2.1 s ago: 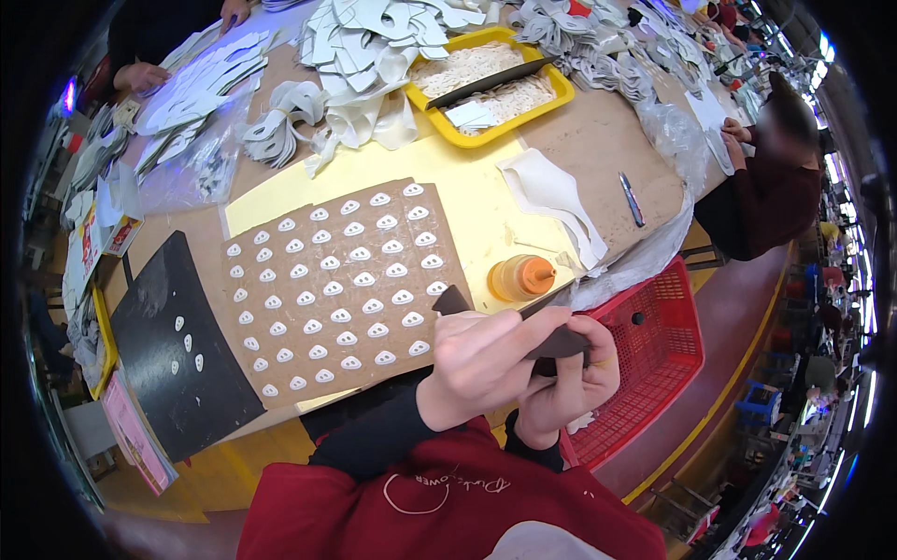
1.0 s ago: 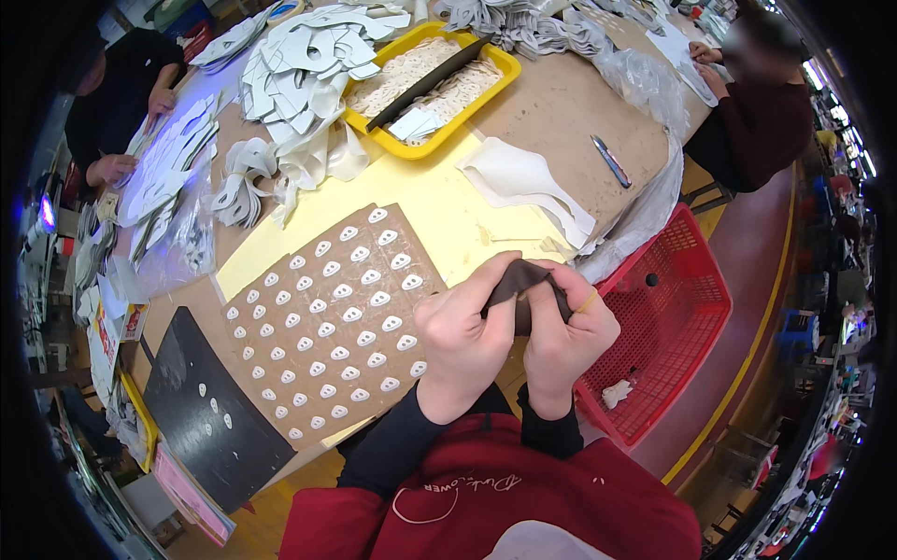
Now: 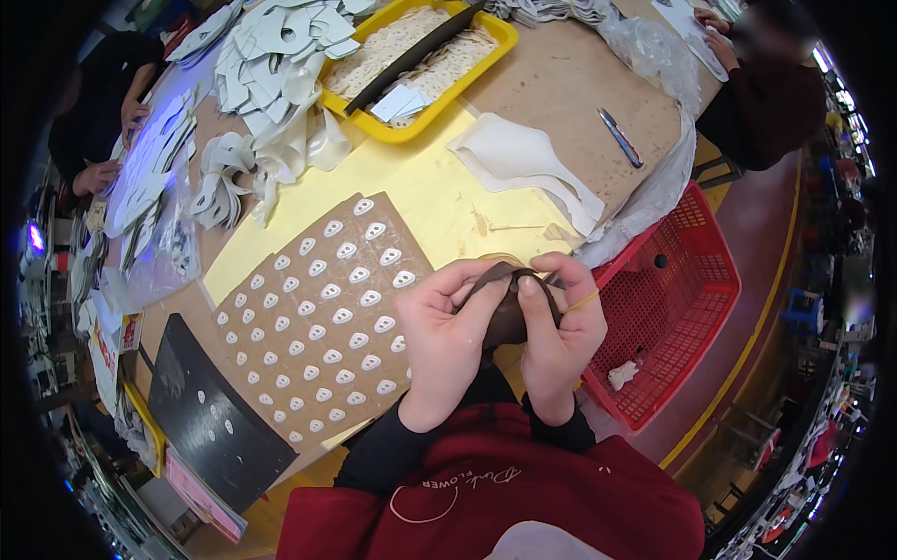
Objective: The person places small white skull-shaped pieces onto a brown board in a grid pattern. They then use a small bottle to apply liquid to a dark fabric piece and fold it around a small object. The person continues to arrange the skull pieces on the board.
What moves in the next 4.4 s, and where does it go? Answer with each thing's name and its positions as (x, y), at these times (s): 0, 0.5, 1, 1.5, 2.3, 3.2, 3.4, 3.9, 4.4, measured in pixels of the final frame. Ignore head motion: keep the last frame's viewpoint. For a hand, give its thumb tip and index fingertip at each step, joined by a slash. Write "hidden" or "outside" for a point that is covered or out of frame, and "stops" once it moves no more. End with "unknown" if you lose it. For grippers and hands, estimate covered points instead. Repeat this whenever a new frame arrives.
dark brown fabric piece: (509, 301) (508, 299) (496, 296) (522, 317) (519, 315) (523, 322) (520, 325) (540, 316) (504, 307)
yellow rubber band: (582, 301) (571, 310) (559, 297) (551, 280) (533, 246) (612, 237) (550, 264) (549, 273) (512, 270)
left hand: (498, 283)/(505, 263) (496, 270)/(506, 254) (513, 281)/(517, 249) (501, 261)/(506, 261) (524, 286)/(529, 284) (535, 283)/(538, 283) (530, 283)/(540, 272) (540, 291)/(545, 274) (503, 282)/(507, 269)
right hand: (527, 283)/(526, 264) (500, 294)/(509, 268) (505, 285)/(507, 275) (546, 313)/(548, 263) (541, 274)/(484, 182) (581, 239)/(578, 234) (536, 280)/(537, 265) (549, 295)/(563, 276) (614, 261)/(582, 265)

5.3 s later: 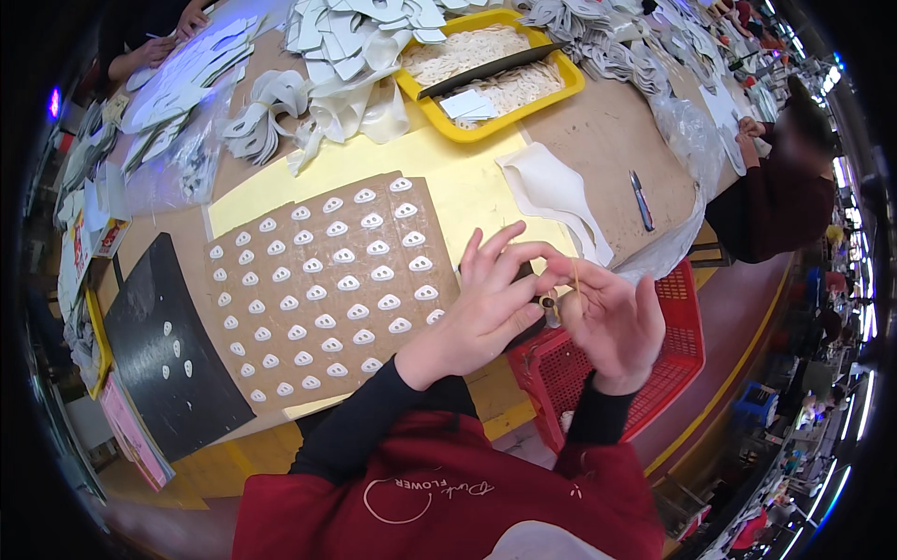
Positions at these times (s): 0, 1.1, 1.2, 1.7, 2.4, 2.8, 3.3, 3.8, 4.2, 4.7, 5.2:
dark brown fabric piece: (533, 311) (519, 323) (522, 321) (520, 319) (569, 314) (526, 314) (519, 322) (519, 324) (542, 335) (525, 321) (553, 321)
yellow rubber band: (563, 287) (545, 306) (557, 304) (543, 304) (575, 310) (543, 295) (536, 314) (536, 307) (560, 297) (546, 301) (574, 292)
left hand: (542, 314)/(545, 300) (536, 309)/(533, 301) (545, 314)/(545, 302) (537, 303)/(543, 289) (556, 319)/(566, 304) (535, 294)/(543, 286) (528, 306)/(535, 303) (525, 305)/(533, 298) (537, 311)/(552, 292) (532, 305)/(541, 296) (553, 308)/(562, 295)
right hand: (618, 287)/(554, 263) (612, 353)/(573, 350) (638, 289)/(589, 281) (544, 328)/(552, 333) (524, 346)/(561, 333) (539, 340)/(550, 334) (520, 368)/(534, 350) (562, 311)/(534, 328) (620, 278)/(544, 289) (561, 308)/(561, 329) (592, 249)/(560, 301)

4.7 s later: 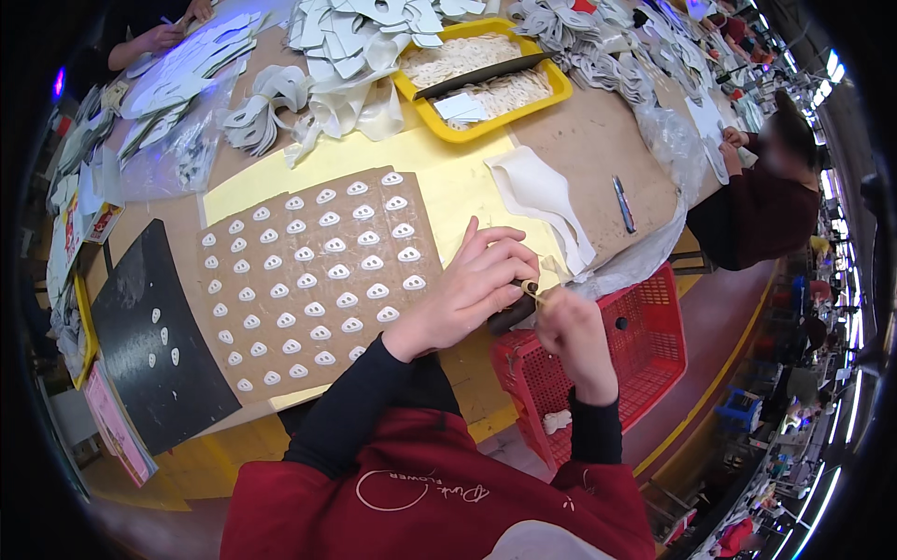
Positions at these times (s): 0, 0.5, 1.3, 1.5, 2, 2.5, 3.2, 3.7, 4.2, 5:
dark brown fabric piece: (513, 309) (539, 311) (524, 287) (519, 277) (512, 282) (536, 297) (553, 272) (540, 279) (531, 280) (525, 273)
yellow rubber band: (533, 291) (560, 280) (539, 275) (542, 272) (523, 272) (548, 278) (553, 269) (545, 272) (543, 267) (526, 274)
left hand: (519, 294)/(528, 286) (539, 298)/(548, 286) (527, 278)/(533, 269) (530, 281)/(529, 269) (521, 279)/(525, 263) (532, 286)/(541, 271) (538, 282)/(550, 265) (528, 278)/(553, 269) (528, 264)/(540, 271) (518, 264)/(528, 256)
right hand: (547, 297)/(547, 319) (577, 239)/(547, 290) (535, 307)/(544, 291) (549, 294)/(559, 285) (516, 316)/(525, 306) (577, 269)/(559, 272) (549, 296)/(551, 278) (525, 290)/(533, 280) (529, 287)/(548, 281) (526, 322)/(531, 324)

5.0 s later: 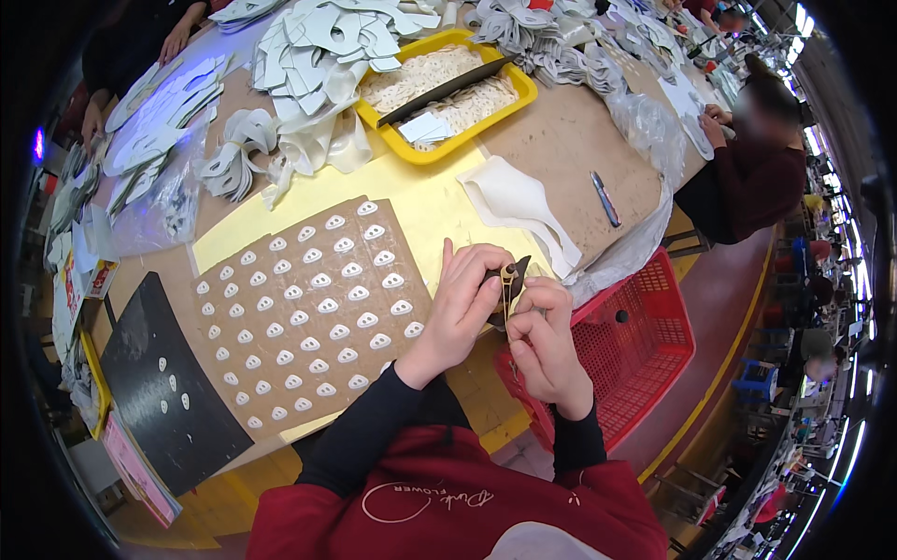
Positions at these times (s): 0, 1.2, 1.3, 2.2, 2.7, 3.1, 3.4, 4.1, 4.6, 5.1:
dark brown fabric piece: (506, 287) (517, 295) (519, 300) (524, 308) (521, 295) (519, 285) (524, 296) (549, 326) (521, 294) (562, 320)
yellow rubber band: (507, 288) (524, 289) (528, 288) (533, 299) (529, 286) (526, 275) (530, 288) (529, 287) (527, 286) (563, 315)
left hand: (497, 280)/(507, 270) (507, 290)/(514, 284) (512, 295)/(519, 288) (516, 307)/(524, 298) (545, 305)/(549, 292) (515, 279)/(520, 273) (515, 284)/(521, 278) (543, 316)/(551, 300) (512, 296)/(519, 286) (547, 323)/(557, 308)
right hand: (513, 336)/(518, 337) (530, 311)/(535, 317) (570, 286)/(547, 304) (560, 279)/(554, 304) (536, 322)/(551, 312) (526, 300)/(537, 299) (519, 319)/(531, 323) (561, 302)/(549, 300) (540, 305)/(538, 303) (580, 295)/(574, 314)

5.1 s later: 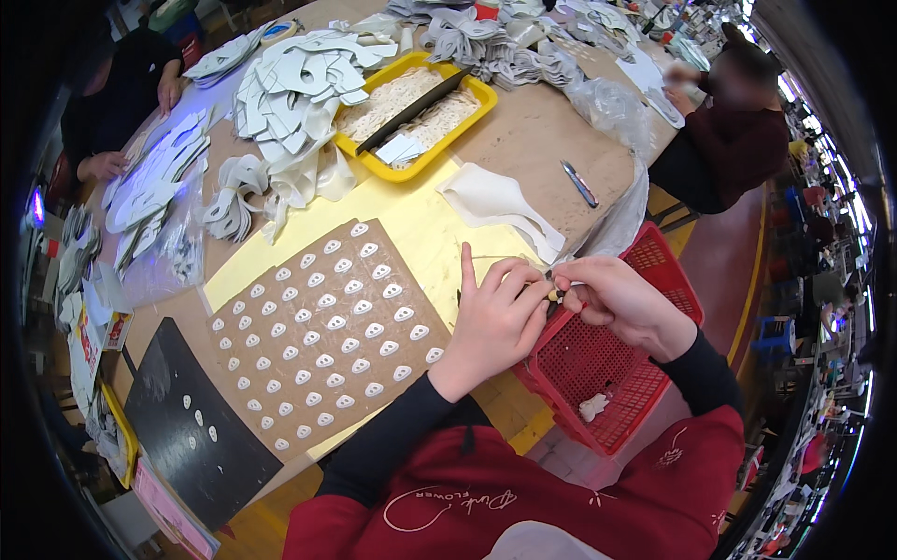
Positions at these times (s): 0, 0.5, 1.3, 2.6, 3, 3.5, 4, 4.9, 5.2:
dark brown fabric piece: (552, 300) (528, 257) (474, 287) (494, 291) (472, 305) (477, 305) (463, 298) (482, 291) (479, 296)
yellow rubber band: (552, 294) (527, 254) (467, 258) (493, 279) (476, 297) (471, 298) (471, 277) (497, 278) (494, 285)
left hand: (538, 305)/(545, 289) (522, 267)/(519, 254) (475, 273)/(482, 262) (491, 297)/(495, 285) (494, 303)/(487, 300) (477, 308)/(478, 297) (474, 295)/(471, 283) (491, 293)/(494, 278) (490, 295)/(493, 282)
right hand: (564, 273)/(562, 291) (532, 284)/(536, 273) (485, 268)/(484, 253) (513, 295)/(517, 286) (549, 225)/(556, 212) (533, 235)/(536, 212) (486, 288)/(487, 278) (501, 304)/(507, 295) (502, 314)/(508, 300)

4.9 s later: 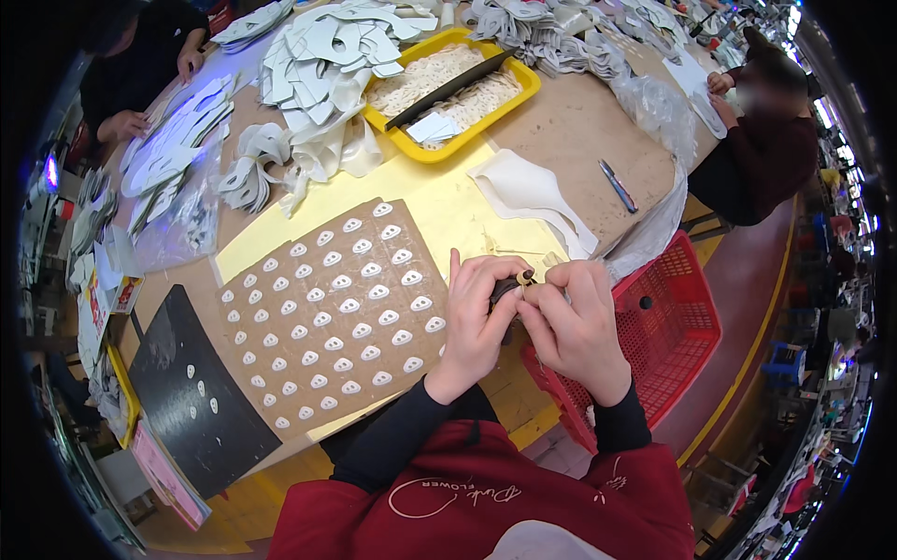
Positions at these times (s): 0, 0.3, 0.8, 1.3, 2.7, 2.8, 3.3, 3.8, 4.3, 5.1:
dark brown fabric piece: (507, 291) (504, 296) (507, 294) (541, 315) (568, 298) (570, 297) (531, 297) (499, 317) (497, 323) (493, 307)
yellow rubber band: (526, 280) (521, 287) (519, 280) (546, 305) (571, 285) (572, 285) (533, 282) (502, 309) stops
left hand: (517, 294)/(522, 279) (515, 297)/(520, 282) (520, 296)/(518, 279) (536, 314)/(533, 293) (564, 298)/(561, 276) (564, 299)/(561, 277) (529, 296)/(532, 280) (497, 306)/(513, 310) (495, 308)/(506, 311) (501, 326)/(492, 278)
right hand: (526, 308)/(534, 300) (526, 319)/(534, 306) (525, 295)/(531, 290) (553, 288)/(542, 291) (576, 276)/(589, 281) (575, 275)/(588, 282) (550, 283)/(560, 272) (505, 319)/(508, 306) (497, 321)/(498, 298) (592, 200)/(610, 171)

